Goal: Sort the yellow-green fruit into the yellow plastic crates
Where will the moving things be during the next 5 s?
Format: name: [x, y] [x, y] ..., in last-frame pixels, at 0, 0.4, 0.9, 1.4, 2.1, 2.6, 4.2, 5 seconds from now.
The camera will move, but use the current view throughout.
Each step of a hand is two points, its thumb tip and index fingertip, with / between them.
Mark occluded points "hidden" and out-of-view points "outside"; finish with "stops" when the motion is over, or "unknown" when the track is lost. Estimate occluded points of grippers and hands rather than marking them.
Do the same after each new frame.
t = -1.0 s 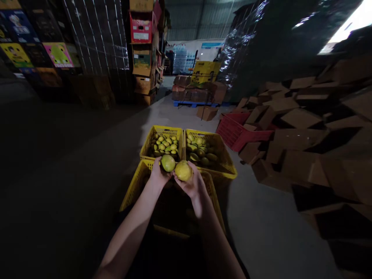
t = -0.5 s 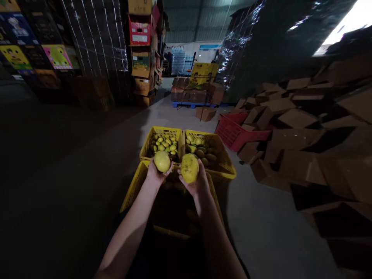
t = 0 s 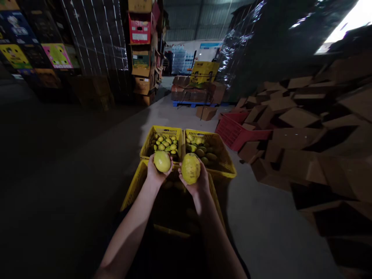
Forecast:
small yellow-green lemon: [162, 161] [166, 167] [167, 168] [166, 163] [167, 159] [168, 155] [161, 164] hidden
large blemished yellow lemon: [191, 168] [192, 171] [193, 173] [191, 166] [186, 167] [188, 164] [209, 169] [218, 186]
left hand: [157, 154]/[164, 151] [165, 152]/[173, 158] [166, 154]/[174, 157] [163, 153]/[172, 152] [162, 155]/[169, 152] [161, 150]/[170, 150] [157, 160]/[164, 160] [155, 159]/[158, 158]
right hand: [196, 159]/[187, 159] [197, 158]/[186, 160] [197, 159]/[188, 161] [198, 158]/[188, 156] [192, 159]/[188, 160] [195, 159]/[191, 158] [217, 166]/[210, 160] [223, 181]/[217, 176]

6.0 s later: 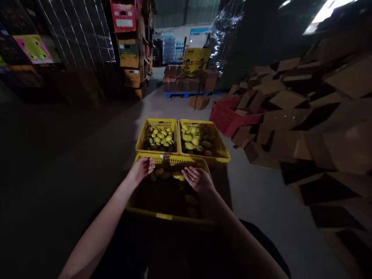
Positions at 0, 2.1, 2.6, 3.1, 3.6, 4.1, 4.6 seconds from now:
large yellow-green lemon: hidden [209, 174] [235, 177] [228, 171] [202, 156] [190, 143] hidden
yellow-green lemon: hidden [198, 207] [193, 202] [189, 199] [177, 147] [167, 137] [174, 141]
left hand: [149, 160]/[152, 159] [185, 174]/[186, 178] unknown
right hand: [193, 169]/[193, 165] [213, 163]/[207, 165] [242, 171]/[231, 168] [236, 163]/[226, 165] [211, 154]/[207, 151] [189, 150]/[188, 143] unknown

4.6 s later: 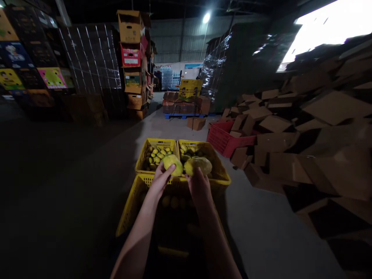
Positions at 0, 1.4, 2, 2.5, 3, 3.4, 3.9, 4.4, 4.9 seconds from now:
large yellow-green lemon: hidden [191, 168] [187, 167] [184, 172] [184, 176] [184, 179] [184, 184] [180, 175] [183, 172]
yellow-green lemon: [173, 165] [165, 163] [165, 161] [159, 166] [159, 165] [158, 170] [160, 179] [158, 169] [161, 171]
left hand: [175, 164]/[172, 162] [172, 166]/[161, 156] [158, 158]/[161, 154] [156, 162]/[164, 157] [157, 163]/[163, 159] [154, 160]/[160, 159] [161, 164]/[165, 170] [153, 163]/[161, 161] [158, 165]/[165, 160]

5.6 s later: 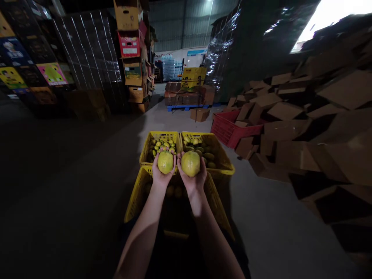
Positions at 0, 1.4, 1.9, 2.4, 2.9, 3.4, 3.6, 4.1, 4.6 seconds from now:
large yellow-green lemon: [191, 164] [219, 168] [207, 178] [197, 181] hidden hidden hidden hidden hidden
yellow-green lemon: [166, 162] [178, 195] hidden hidden hidden hidden hidden hidden hidden
left hand: [160, 153]/[162, 147] [179, 183]/[179, 183] [158, 165]/[160, 166] [163, 168]/[164, 169] [162, 184]/[159, 185] [155, 212]/[151, 209] [154, 201]/[152, 192] [157, 201]/[155, 195] [176, 175]/[179, 180]
right hand: [200, 157]/[192, 153] [229, 164]/[221, 156] [211, 171]/[205, 168] [216, 173]/[209, 173] [179, 185]/[178, 187] [191, 177]/[189, 179] [195, 177]/[193, 180] [194, 185]/[194, 187] unknown

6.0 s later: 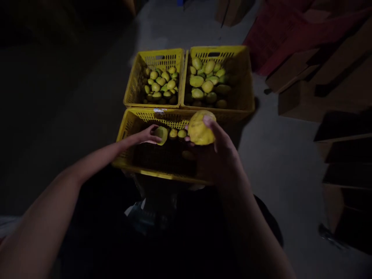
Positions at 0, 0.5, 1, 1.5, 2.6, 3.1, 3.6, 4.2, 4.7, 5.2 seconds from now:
wrinkled deep yellow lemon: [202, 128] [159, 160] [172, 122] [157, 100] [132, 117] [132, 114] [138, 119] [144, 124] [147, 109] hidden
greenish oval lemon: [160, 136] [147, 139] [158, 123] [140, 104] [133, 116] [133, 114] [127, 114] [134, 113] [134, 109] [133, 116]
left hand: [159, 140]/[159, 129] [140, 125]/[154, 131] [154, 114]/[161, 120] [139, 104]/[139, 100] [114, 101]/[137, 108] [120, 104]/[136, 109] [110, 101]/[130, 103] [124, 105]/[138, 112] [137, 127]/[126, 102] [120, 111]/[134, 103]
right hand: [201, 116]/[194, 121] [170, 135]/[168, 139] [184, 106]/[174, 111] [166, 102]/[168, 96] [144, 116]/[154, 108] [150, 110]/[156, 110] unknown

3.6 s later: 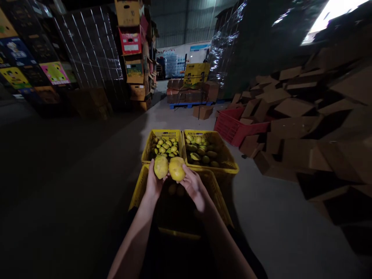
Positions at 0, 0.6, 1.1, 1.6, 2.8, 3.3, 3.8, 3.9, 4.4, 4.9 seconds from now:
wrinkled deep yellow lemon: [180, 168] [183, 172] [188, 163] hidden [185, 173] [189, 184] [186, 172] stops
greenish oval lemon: [161, 167] [168, 166] [170, 164] [167, 168] [160, 171] [163, 187] [161, 171] [161, 170] [161, 174] [161, 175]
left hand: [154, 158]/[164, 160] [166, 161]/[170, 165] [176, 174]/[166, 159] [166, 164]/[167, 160] [155, 162]/[163, 159] [160, 176]/[168, 180] [158, 163]/[166, 159] [158, 163]/[163, 156] [156, 165]/[158, 160] [156, 165]/[158, 160]

